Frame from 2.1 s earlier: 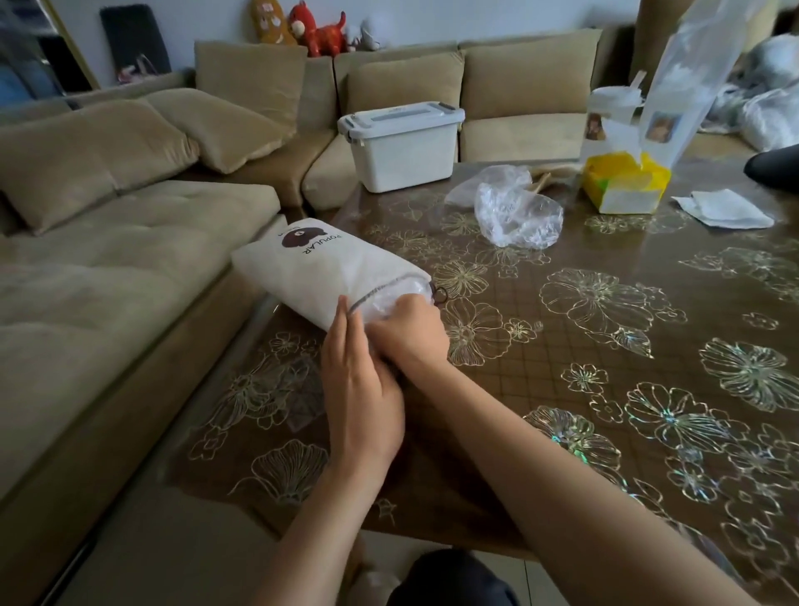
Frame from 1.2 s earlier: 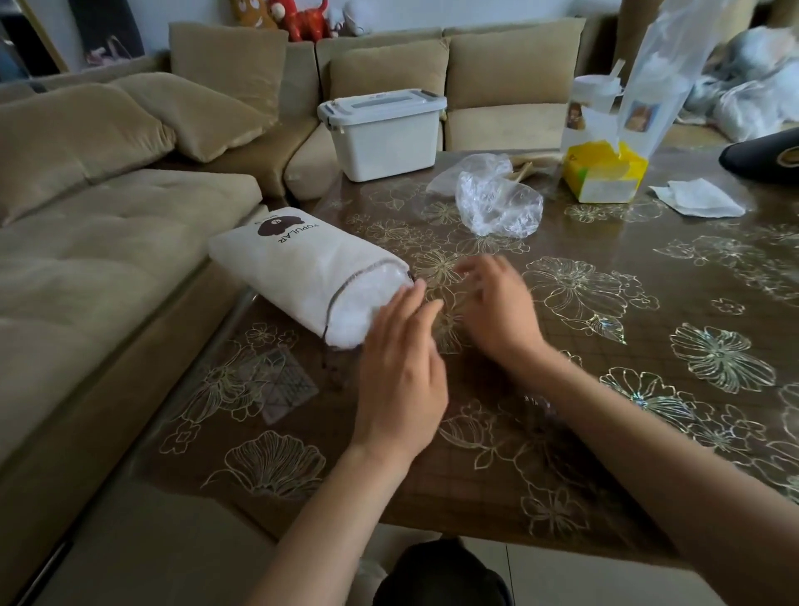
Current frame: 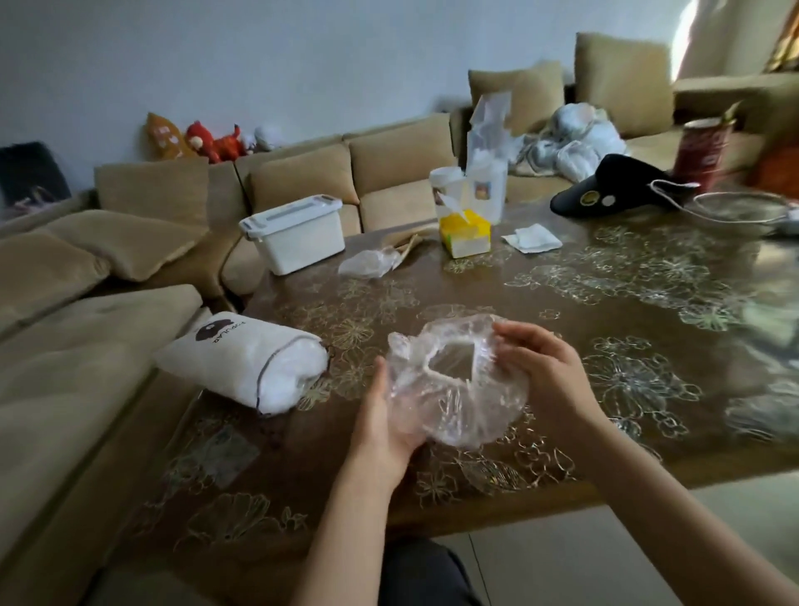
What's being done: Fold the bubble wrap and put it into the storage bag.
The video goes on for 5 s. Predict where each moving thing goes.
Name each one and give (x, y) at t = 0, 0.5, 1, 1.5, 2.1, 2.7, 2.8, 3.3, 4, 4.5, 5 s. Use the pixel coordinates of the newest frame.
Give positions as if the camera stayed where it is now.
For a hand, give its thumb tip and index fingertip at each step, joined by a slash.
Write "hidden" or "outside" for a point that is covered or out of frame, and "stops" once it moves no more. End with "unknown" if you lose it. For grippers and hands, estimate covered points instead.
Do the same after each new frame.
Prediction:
clear plastic wrap with elastic rim: (454, 381) (457, 419) (439, 413) (453, 430) (444, 431) (434, 416) (434, 412) (424, 399) (419, 389) (421, 398) (394, 407)
left hand: (388, 355)/(420, 367) (398, 386)/(414, 385) (364, 374)/(362, 356) (459, 487)/(396, 398) (459, 451)/(405, 390) (432, 446)/(444, 438) (424, 427)/(431, 439) (375, 390)/(388, 425) (420, 391)/(400, 363) (403, 387)/(391, 374) (387, 411)/(388, 413)
right hand: (494, 346)/(489, 330) (498, 383)/(495, 375) (491, 370)/(509, 350) (520, 415)/(505, 380) (450, 390)/(451, 357) (482, 481)/(460, 415) (479, 437)/(467, 408) (448, 363)/(480, 390) (427, 395)/(420, 368) (431, 412)/(425, 368) (437, 449)/(413, 392)

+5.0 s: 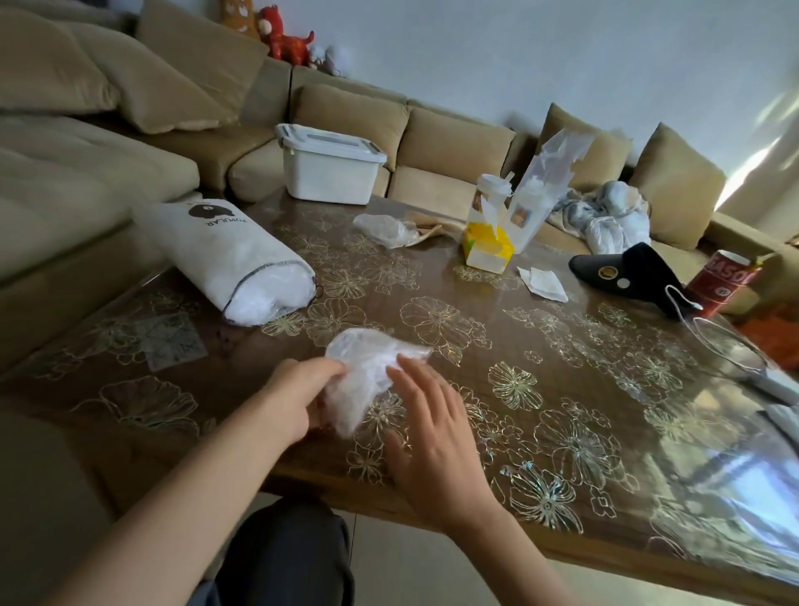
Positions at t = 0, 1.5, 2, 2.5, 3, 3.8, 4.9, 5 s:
clear plastic wrap with elastic rim: (365, 372) (387, 392) (388, 389) (387, 397) (374, 390) (333, 364) (314, 316) (304, 312)
left hand: (352, 373)/(350, 376) (371, 392)/(348, 422) (377, 432)/(381, 383) (366, 384)/(341, 413) (341, 356)/(342, 372) (328, 320)/(356, 324) (317, 318)/(312, 311) (300, 317)/(300, 310)
right hand: (388, 430)/(391, 366) (375, 442)/(372, 409) (387, 418)/(375, 410) (412, 404)/(416, 381) (394, 417)/(389, 400) (361, 387)/(347, 359) (312, 314)/(309, 313) (309, 315)/(298, 315)

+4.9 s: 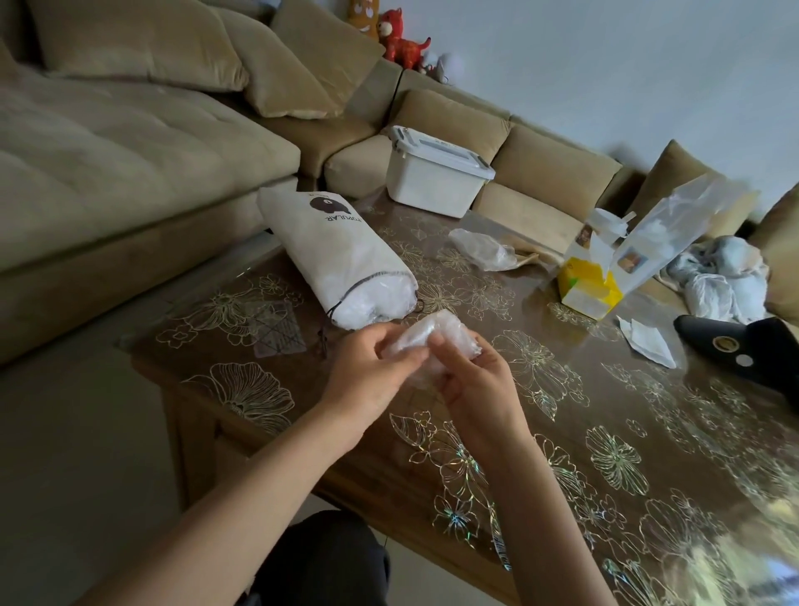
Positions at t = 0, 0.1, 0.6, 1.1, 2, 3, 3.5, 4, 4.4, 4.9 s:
clear plastic wrap with elastic rim: (432, 341) (421, 334) (370, 316) hidden hidden hidden hidden hidden hidden hidden
clear plastic wrap with elastic rim: (483, 250) (483, 250) (483, 250) (483, 250) (483, 250) (499, 344) (509, 366) (505, 373) (522, 372) (521, 392)
left hand: (432, 343)/(426, 333) (412, 337)/(413, 329) (347, 316)/(348, 292) (354, 321)/(355, 298) (471, 303)/(477, 294) (487, 341)/(487, 316) (472, 313)/(475, 302) (515, 413)/(509, 348) (512, 405)/(508, 352) (494, 387)/(498, 379)
right hand: (428, 337)/(417, 333) (425, 338)/(406, 331) (369, 308)/(376, 304) (361, 282)/(365, 284) (480, 265)/(498, 248) (583, 322)/(562, 341) (569, 379)/(572, 377) (513, 375)/(517, 339) (521, 409)/(510, 393) (550, 439)/(533, 393)

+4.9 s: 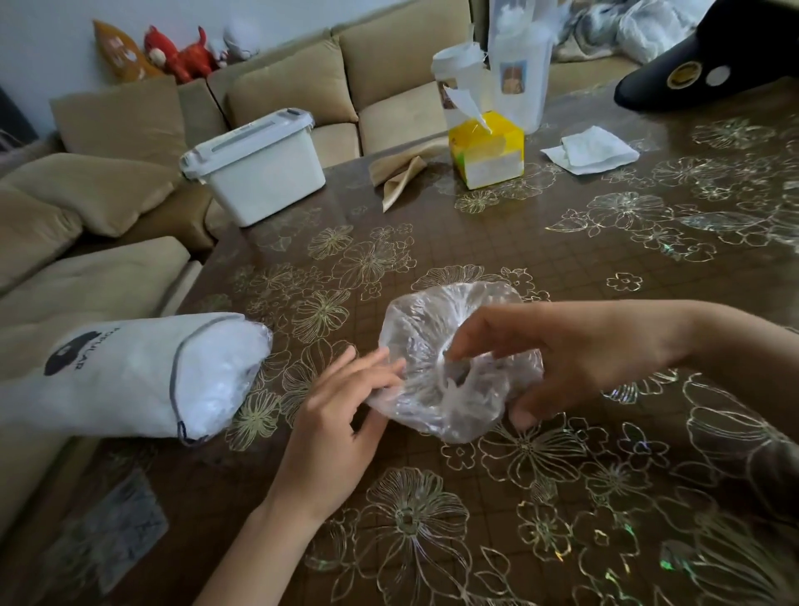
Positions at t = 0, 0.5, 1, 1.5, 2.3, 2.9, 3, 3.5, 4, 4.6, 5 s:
clear plastic wrap with elastic rim: (456, 359) (458, 345) (454, 325) (451, 335) (461, 337) (460, 346) (462, 341) (422, 325) (426, 312) (444, 320) (440, 314)
left hand: (402, 397)/(406, 378) (402, 393)/(411, 386) (379, 338)/(397, 375) (372, 329)/(370, 361) (445, 314)/(422, 289) (469, 327)/(452, 331) (466, 319)/(459, 325) (400, 308)/(391, 313) (457, 381)/(452, 369) (478, 411)/(451, 363) (430, 366)/(437, 365)
right hand: (502, 418)/(453, 365) (525, 357)/(525, 355) (488, 299)/(521, 321) (498, 282)/(522, 292) (471, 381)/(460, 298) (525, 243)/(517, 249) (549, 239)/(534, 240) (550, 270)/(514, 246) (521, 310)/(484, 296) (479, 375)/(473, 367) (450, 356)/(478, 363)

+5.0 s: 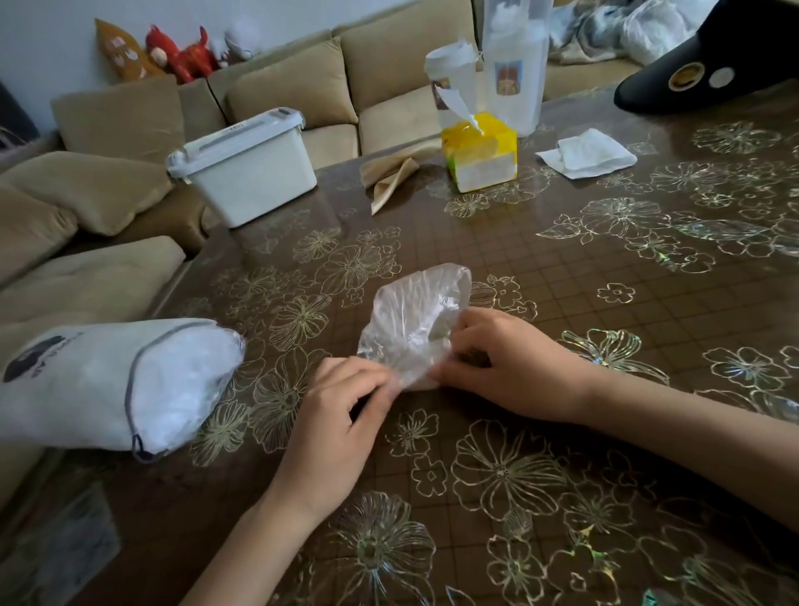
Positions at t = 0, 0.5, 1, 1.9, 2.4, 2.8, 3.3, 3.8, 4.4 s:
clear plastic wrap with elastic rim: (415, 325) (415, 323) (414, 322) (424, 336) (407, 340) (416, 340) (443, 371) (461, 381) (362, 382)
left hand: (402, 381)/(412, 379) (403, 345)/(398, 363) (395, 370)/(409, 338) (391, 334)/(395, 366) (383, 340)/(374, 329) (412, 369)/(412, 325) (438, 388)/(435, 364) (470, 394)/(474, 348) (353, 386)/(344, 363)
right hand: (426, 370)/(457, 377) (470, 322)/(449, 299) (439, 371)/(421, 366) (448, 320)/(452, 318) (433, 372)/(411, 341) (435, 347)/(404, 316) (435, 320)/(438, 326) (417, 368)/(410, 378) (375, 377)/(376, 366)

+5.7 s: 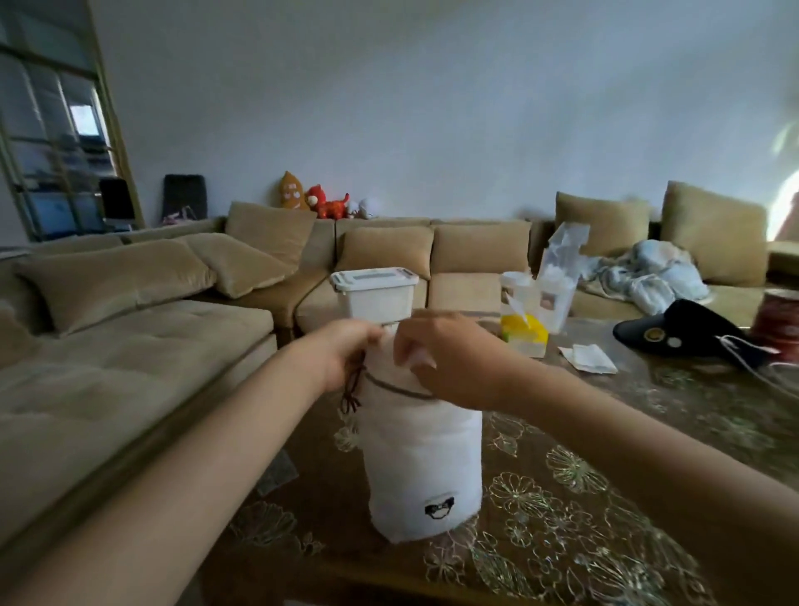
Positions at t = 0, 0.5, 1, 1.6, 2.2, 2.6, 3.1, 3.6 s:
white drawstring bag with bear print: (421, 444) (434, 447) (436, 448) (437, 444) (443, 435) (451, 420) (511, 362) (534, 486)
left hand: (389, 344)/(401, 346) (399, 352)/(421, 356) (412, 352)/(424, 363) (467, 367)/(439, 324) (420, 343)/(374, 371) (400, 301)/(386, 327) (358, 278)/(361, 293) (465, 416)/(469, 458)

